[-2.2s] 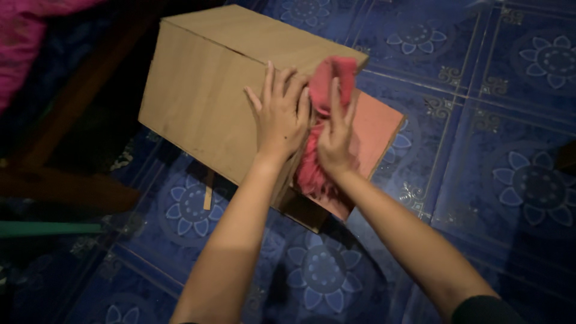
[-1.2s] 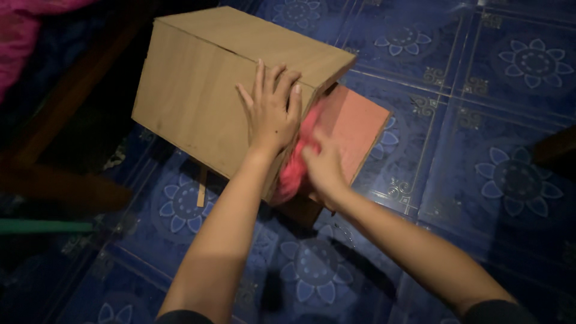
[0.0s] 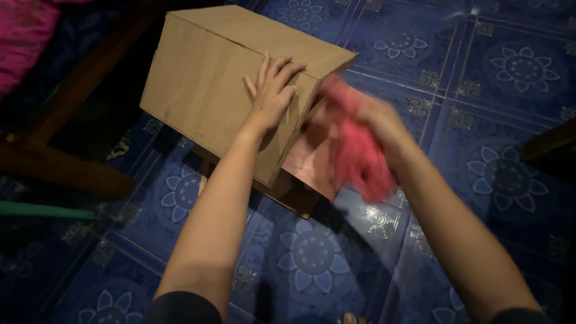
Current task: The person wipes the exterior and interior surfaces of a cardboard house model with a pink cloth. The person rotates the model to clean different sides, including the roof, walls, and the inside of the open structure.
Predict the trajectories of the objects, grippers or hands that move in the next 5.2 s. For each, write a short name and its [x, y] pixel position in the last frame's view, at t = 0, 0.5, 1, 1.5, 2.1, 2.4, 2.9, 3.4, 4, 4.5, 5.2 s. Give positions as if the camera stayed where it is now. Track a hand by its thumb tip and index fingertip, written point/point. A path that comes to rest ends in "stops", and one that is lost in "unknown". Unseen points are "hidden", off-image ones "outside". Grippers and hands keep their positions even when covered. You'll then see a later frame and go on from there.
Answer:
pink cloth: [358, 148] [299, 205] [374, 92] [332, 111] [358, 70] [295, 161] [331, 98] [308, 177] [323, 158] [374, 115] [345, 151]
left hand: [292, 90]/[303, 69] [292, 88]/[303, 70] [292, 90]/[301, 71] [299, 89]/[305, 69] [303, 88]/[304, 69] [302, 87]/[302, 68] [305, 87]/[304, 67] [321, 106]/[302, 63] [312, 109]/[303, 65] [309, 111]/[301, 68] [308, 111]/[299, 68]
right hand: [354, 120]/[344, 111] [308, 225]/[288, 227] [396, 77]/[410, 54] [325, 131]/[331, 115] [360, 83]/[359, 70] [302, 171]/[289, 154] [336, 110]/[324, 97] [329, 178]/[322, 171] [339, 167]/[331, 161] [373, 127]/[366, 123] [345, 164]/[341, 163]

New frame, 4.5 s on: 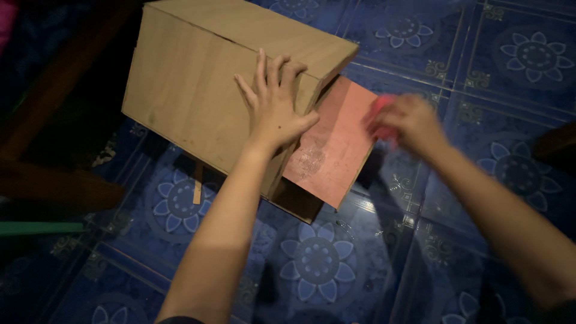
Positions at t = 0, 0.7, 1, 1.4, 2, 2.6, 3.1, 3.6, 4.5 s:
pink cloth: [382, 119] [352, 159] [353, 153] [370, 126] [382, 111] [337, 190] [379, 120] [372, 128] [384, 109]
right hand: [381, 132]/[374, 127] [352, 172]/[347, 172] [360, 165]/[352, 160] [365, 140]/[368, 126] [378, 124]/[376, 111] [344, 210]/[338, 196] [375, 131]/[373, 121] [371, 139]/[364, 132] [380, 117]/[374, 108]

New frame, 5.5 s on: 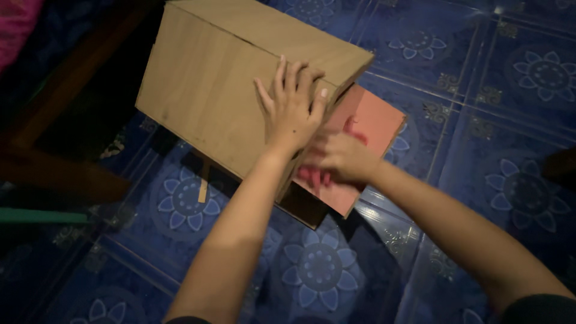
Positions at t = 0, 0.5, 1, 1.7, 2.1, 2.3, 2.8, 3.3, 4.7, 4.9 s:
cardboard house model: [267, 109] [267, 109] [269, 112] [277, 120] [306, 127] [318, 123] [307, 104] [299, 92] [300, 102] [297, 101]
pink cloth: [324, 164] [388, 93] [392, 163] [399, 142] [427, 128] [420, 113] [385, 71] [393, 96] [330, 214] [289, 233]
left hand: [324, 93]/[319, 74] [334, 95]/[323, 70] [328, 144]/[315, 74] [283, 135]/[288, 64] [267, 117]/[273, 41] [262, 84]/[255, 33] [253, 144]/[237, 132] [259, 119]/[272, 97] [228, 124]/[252, 134] [223, 121]/[247, 132]
right hand: [325, 174]/[303, 159] [395, 84]/[386, 82] [406, 153]/[388, 149] [394, 122]/[389, 122] [423, 102]/[411, 95] [426, 92]/[407, 86] [387, 45]/[366, 45] [392, 77]/[379, 67] [333, 221]/[312, 205] [308, 236]/[275, 221]

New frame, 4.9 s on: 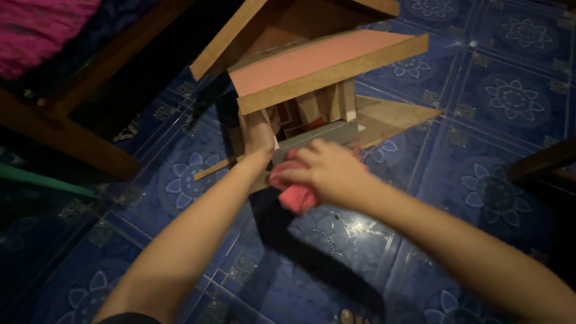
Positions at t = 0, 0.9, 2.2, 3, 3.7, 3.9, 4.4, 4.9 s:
cardboard house model: [311, 83] [304, 79] [255, 82] [240, 89] [241, 98] [246, 100] stops
pink cloth: [297, 186] [302, 169] [343, 178] [366, 175] [341, 156] [277, 147] [271, 148] [297, 156]
left hand: [249, 92]/[266, 105] [240, 84]/[258, 101] [181, 91]/[161, 92] [167, 135]/[163, 130] [167, 145]/[163, 144] stops
right hand: [312, 191]/[286, 174] [312, 182]/[286, 164] [351, 154]/[348, 152] [358, 167]/[350, 165] [348, 153]/[339, 144] [297, 154]/[285, 129] [252, 126]/[242, 115] [309, 161]/[303, 159]

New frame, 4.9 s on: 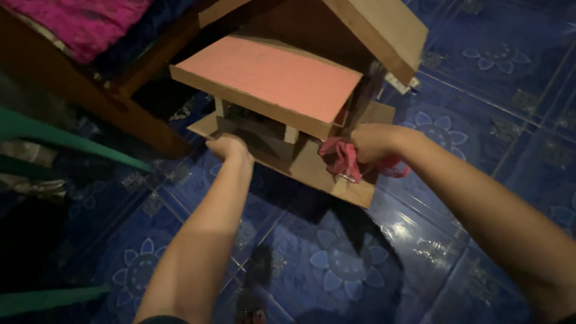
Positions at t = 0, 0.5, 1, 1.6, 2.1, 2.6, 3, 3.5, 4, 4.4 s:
cardboard house model: [297, 93] [298, 89] [297, 89] [296, 88] [297, 87] [299, 87] [312, 87] stops
pink cloth: [347, 158] [439, 165] [421, 208] [404, 210] stops
thin pen-like stick: hidden hidden [341, 139] [342, 141] [436, 168] [426, 152] stops
left hand: [218, 130]/[218, 129] [224, 131]/[219, 131] [224, 131]/[220, 131] [224, 130]/[219, 129] [224, 127]/[223, 127] [224, 131]/[223, 131] [235, 137]/[228, 135] [237, 137]/[230, 136] [233, 135]/[227, 135] [232, 136]/[228, 135]
right hand: [359, 162]/[353, 159] [440, 160]/[434, 141] [416, 199]/[416, 169] [372, 150]/[374, 146] [450, 172]/[455, 173] [333, 139]/[329, 132] [288, 113]/[284, 107] [285, 114]/[280, 108] [329, 145]/[319, 142] [312, 125]/[304, 113]

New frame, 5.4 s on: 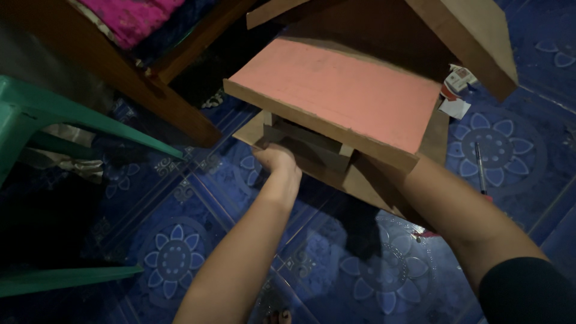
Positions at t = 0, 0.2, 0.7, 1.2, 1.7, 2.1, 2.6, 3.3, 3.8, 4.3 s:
cardboard house model: [364, 101] [363, 101] [352, 98] [340, 95] [341, 92] [339, 91] [334, 88] [331, 86] [335, 82] [348, 77]
pink cloth: [426, 234] [426, 234] [426, 234] [426, 234] [426, 234] [426, 234] [426, 234] [426, 234] [458, 226] [531, 190]
tiny red piece: hidden hidden hidden hidden hidden [414, 174] [430, 170] [507, 201] [509, 222] [509, 222]
left hand: [264, 139]/[262, 133] [264, 140]/[261, 134] [258, 135]/[262, 128] [260, 135]/[259, 128] [264, 136]/[261, 130] [258, 136]/[263, 129] [257, 130]/[262, 124] [260, 132]/[259, 128] [263, 129]/[260, 130] [270, 128]/[266, 127]
right hand: [336, 110]/[330, 92] [337, 111]/[332, 93] [358, 144]/[343, 128] [410, 174]/[390, 158] [375, 164]/[368, 147] [414, 178]/[403, 167] [419, 170]/[422, 167] [507, 193]/[510, 188] [442, 231]/[444, 201] [502, 167]/[498, 127]

